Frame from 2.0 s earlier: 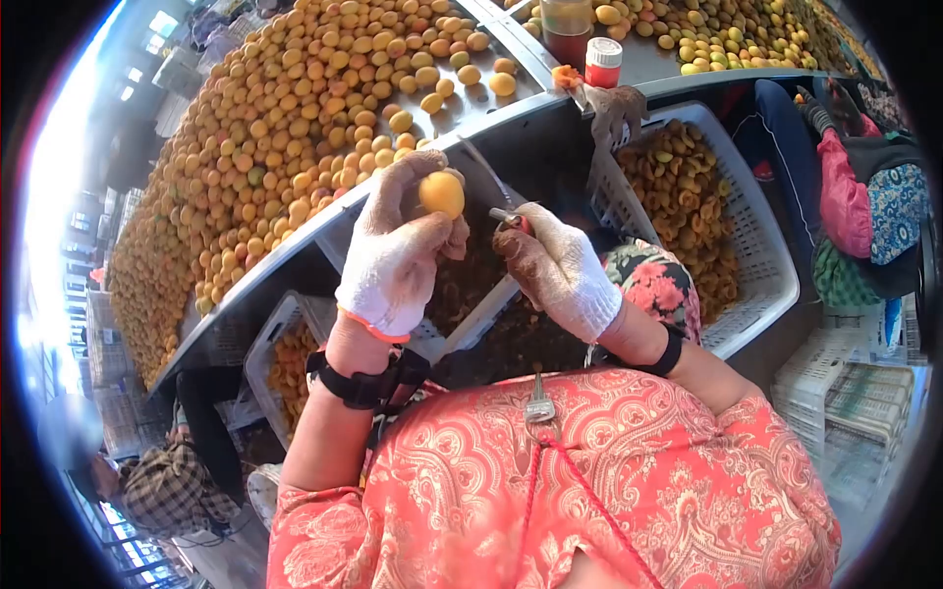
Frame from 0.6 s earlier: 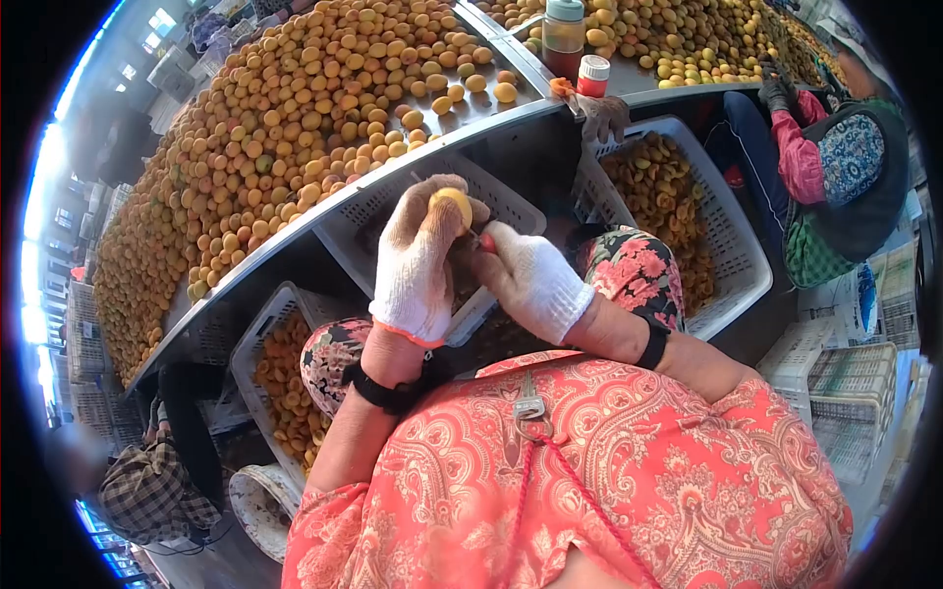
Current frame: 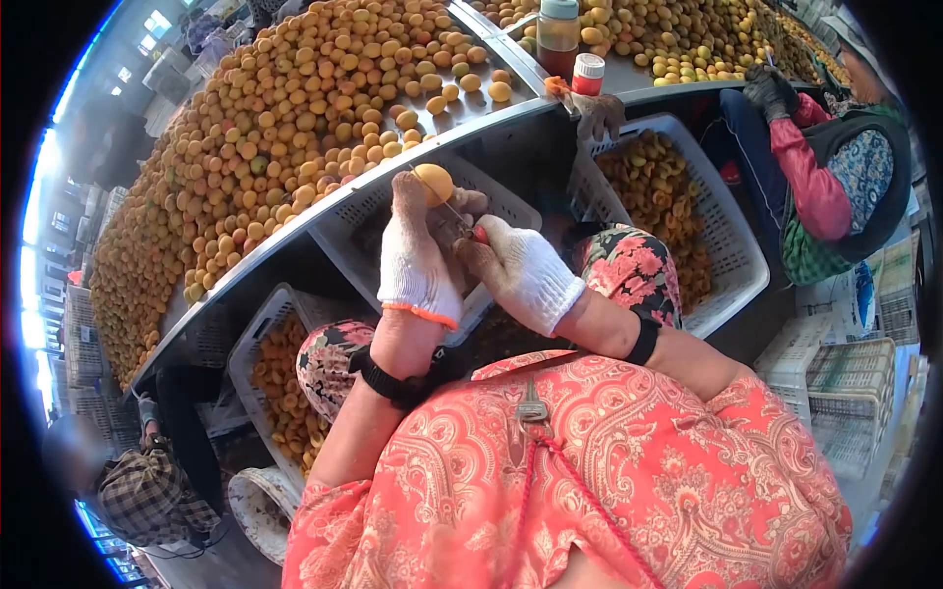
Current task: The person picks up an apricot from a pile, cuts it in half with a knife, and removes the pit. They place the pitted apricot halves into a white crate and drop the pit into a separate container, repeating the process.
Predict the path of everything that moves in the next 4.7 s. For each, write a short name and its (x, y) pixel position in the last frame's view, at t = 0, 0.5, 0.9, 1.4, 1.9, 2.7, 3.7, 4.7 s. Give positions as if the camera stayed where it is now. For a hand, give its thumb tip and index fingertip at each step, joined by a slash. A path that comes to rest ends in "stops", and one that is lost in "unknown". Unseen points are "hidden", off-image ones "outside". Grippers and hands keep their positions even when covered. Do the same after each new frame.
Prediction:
red-handled curved knife: (470, 228) (466, 233) (496, 203) (516, 179) (516, 188) (530, 138) (568, 173) (440, 222)
orange apricot: (432, 184) (419, 191) (457, 173) (427, 190) (428, 206) (429, 238) (445, 260) (424, 256)
left hand: (401, 173)/(447, 190) (395, 194)/(415, 188) (458, 173)/(457, 157) (409, 177)/(431, 180) (506, 228)/(516, 197) (404, 213)/(439, 194) (431, 245)/(449, 219) (396, 206)/(416, 226)
right hand: (465, 248)/(476, 244) (460, 259)/(471, 258) (481, 230)/(490, 217) (502, 202)/(515, 214) (494, 210)/(488, 212) (484, 172)/(477, 188) (471, 175)/(468, 219) (420, 227)/(411, 209)

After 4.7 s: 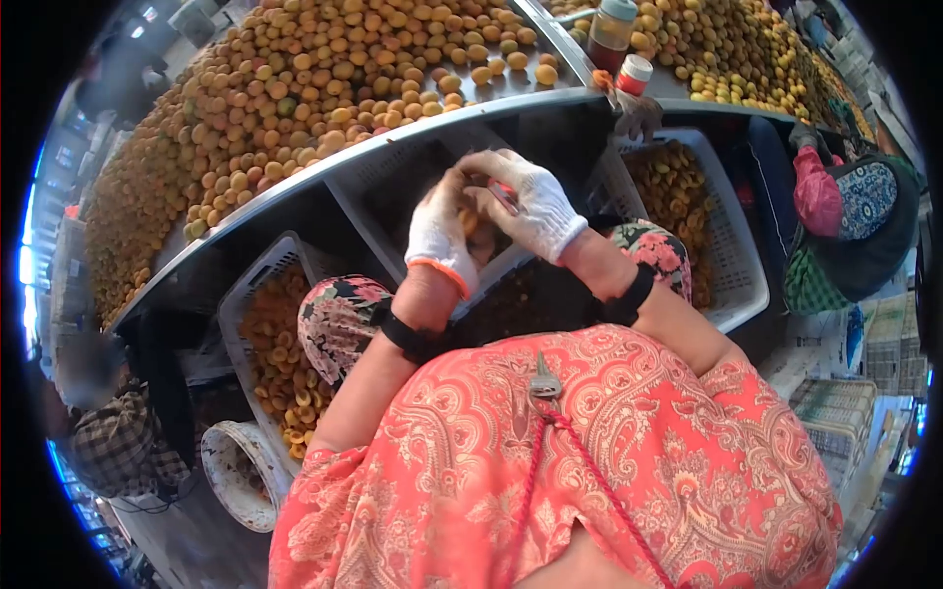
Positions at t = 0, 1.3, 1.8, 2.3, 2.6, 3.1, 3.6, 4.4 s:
red-handled curved knife: (497, 187) (529, 184) (542, 154) (522, 190) (510, 198) (504, 186) (510, 183) (515, 185)
yellow-orange apricot: (480, 75) (480, 75) (503, 112) (478, 146) (477, 148) (472, 144) (477, 142) (475, 152)
left hand: (449, 165)/(466, 189) (449, 90)/(461, 86) (516, 117)/(511, 94) (503, 163)/(493, 126) (489, 141)/(482, 121) (466, 138)/(487, 143) (486, 153)/(486, 126) (494, 164)/(480, 133)
right hand: (475, 189)/(469, 169) (525, 196)/(532, 201) (542, 171)/(545, 183) (516, 208)/(524, 215) (498, 215)/(506, 224) (497, 204)/(498, 202) (502, 202)/(504, 207) (507, 203)/(500, 214)

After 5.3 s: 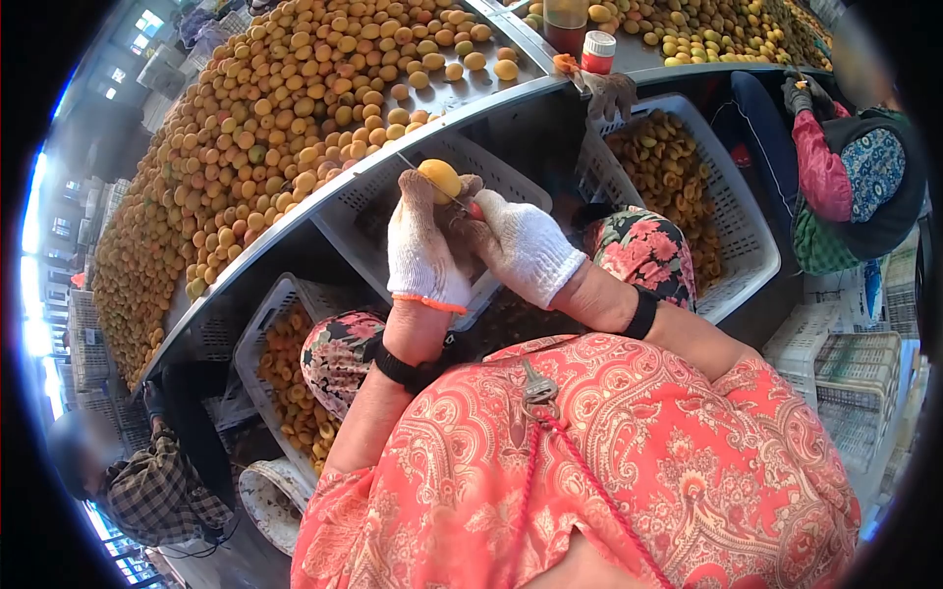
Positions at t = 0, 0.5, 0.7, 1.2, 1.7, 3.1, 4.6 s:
red-handled curved knife: (463, 206) (462, 208) (483, 189) (471, 160) (505, 134) (505, 148) (572, 151)
yellow-orange apricot: (438, 181) (436, 181) (422, 176) (471, 227) (461, 190) (446, 223) (428, 221)
left hand: (401, 170)/(441, 173) (402, 171)/(446, 165) (393, 173)/(422, 162) (447, 190)/(464, 164) (416, 178)/(464, 175) (404, 191)/(444, 199) (408, 203)/(422, 186)
right hand: (461, 227)/(472, 207) (462, 226)/(476, 213) (473, 212)/(483, 206) (447, 188)/(465, 191) (475, 151)/(475, 168) (473, 181)/(473, 172) (493, 125)/(477, 179)

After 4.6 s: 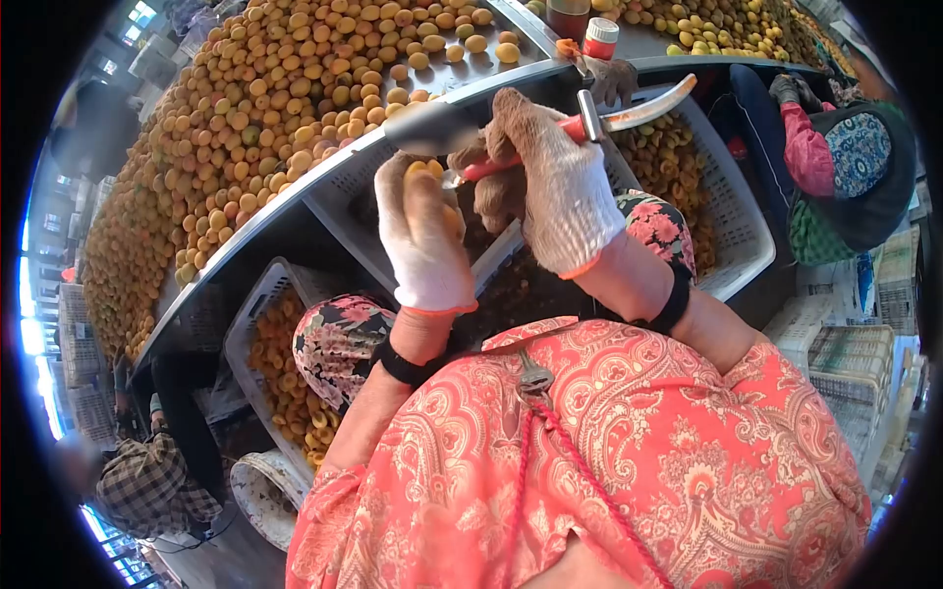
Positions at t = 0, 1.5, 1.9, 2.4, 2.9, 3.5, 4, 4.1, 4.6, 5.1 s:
red-handled curved knife: (588, 121) (569, 152) (574, 126) (597, 144) (560, 125) (580, 139) (587, 130) (586, 127) (571, 128) (586, 131)
yellow-orange apricot: (435, 191) (451, 205) (458, 214) (446, 206) (451, 204) (459, 209) (462, 212) (462, 212) (470, 218) (461, 203)
left hand: (416, 171)/(429, 155) (465, 193)/(463, 173) (475, 200)/(488, 190) (441, 185)/(467, 183) (438, 178)/(458, 173) (464, 201)/(471, 190) (453, 200)/(470, 192) (465, 210)/(473, 194) (461, 186)/(476, 181) (416, 174)/(473, 173)
right hand: (510, 92)/(492, 145) (476, 152)/(466, 158) (493, 124)/(484, 170) (482, 127)/(480, 150) (470, 128)/(465, 153) (482, 131)/(477, 155) (492, 127)/(485, 161) (500, 120)/(491, 156) (494, 125)/(491, 167) (535, 105)/(521, 140)

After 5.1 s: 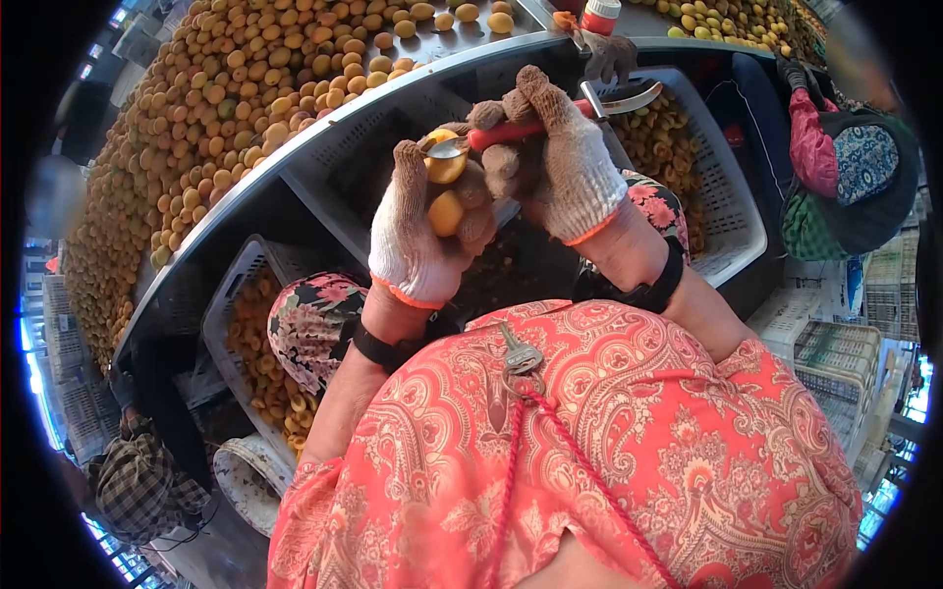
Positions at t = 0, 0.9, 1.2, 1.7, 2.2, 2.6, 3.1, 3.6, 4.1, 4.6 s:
red-handled curved knife: (589, 105) (466, 153) (469, 149) (480, 144) (523, 112) (550, 102) (534, 121) (434, 260) (443, 260) (430, 228)
yellow-orange apricot: (445, 178) (399, 224) (208, 276) hidden hidden hidden hidden hidden hidden hidden
yellow apricot: (500, 22) (500, 22) (500, 22) (500, 22) (497, 24) (482, 47) (440, 115) (320, 239) (333, 218) (346, 187)
left hand: (395, 146)/(460, 146) (394, 219)/(412, 220) (213, 268)/(219, 259) (220, 113)/(224, 104) (482, 28)/(508, 12) (478, 30)/(489, 18) (462, 118)/(460, 80) (298, 315)/(319, 195) (313, 271)/(332, 190) (353, 224)/(342, 152)
right hand: (533, 72)/(516, 111) (398, 175)/(412, 167) (421, 179)/(434, 178) (467, 172)/(474, 172) (526, 135)/(525, 141) (550, 120)/(548, 124) (543, 148)/(539, 146) (444, 311)/(459, 277) (439, 303)/(462, 286) (427, 262)/(455, 251)

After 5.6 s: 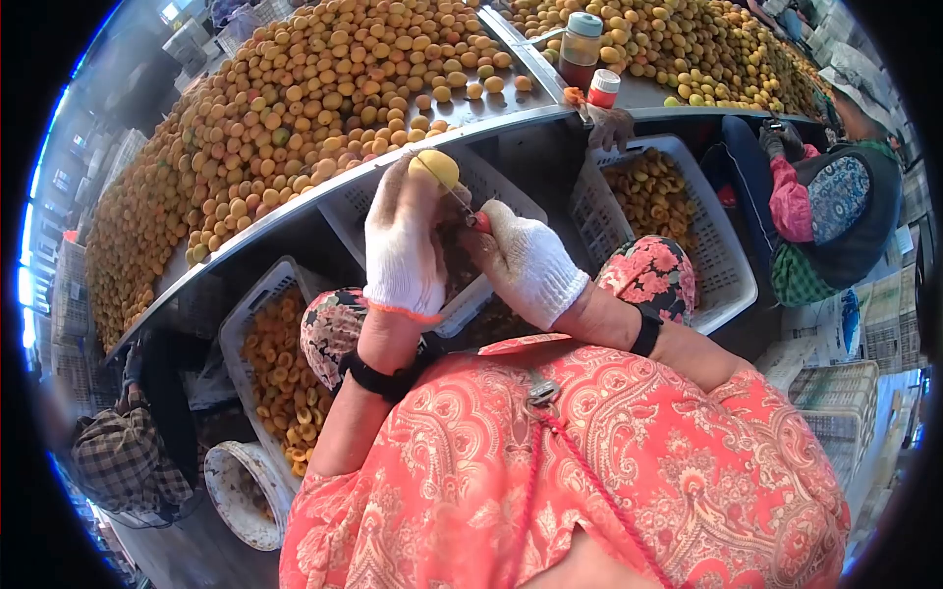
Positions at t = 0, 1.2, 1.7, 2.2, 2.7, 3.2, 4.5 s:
red-handled curved knife: (471, 216) (480, 209) (521, 134) (519, 139) (500, 141) (481, 190) (490, 177)
yellow apricot: (433, 171) (462, 178) (492, 180) hidden hidden hidden hidden
left hand: (431, 179)/(430, 153) (430, 168)/(463, 176) (465, 181)/(480, 175) (464, 169)/(496, 190) (469, 154)/(511, 157) (481, 185)/(529, 202) (467, 186)/(510, 205)
right hand: (467, 239)/(480, 232) (480, 231)/(482, 216) (502, 169)/(524, 169) (503, 159)/(517, 167) (496, 160)/(507, 162) (490, 210)/(506, 197) (487, 194)/(504, 186)

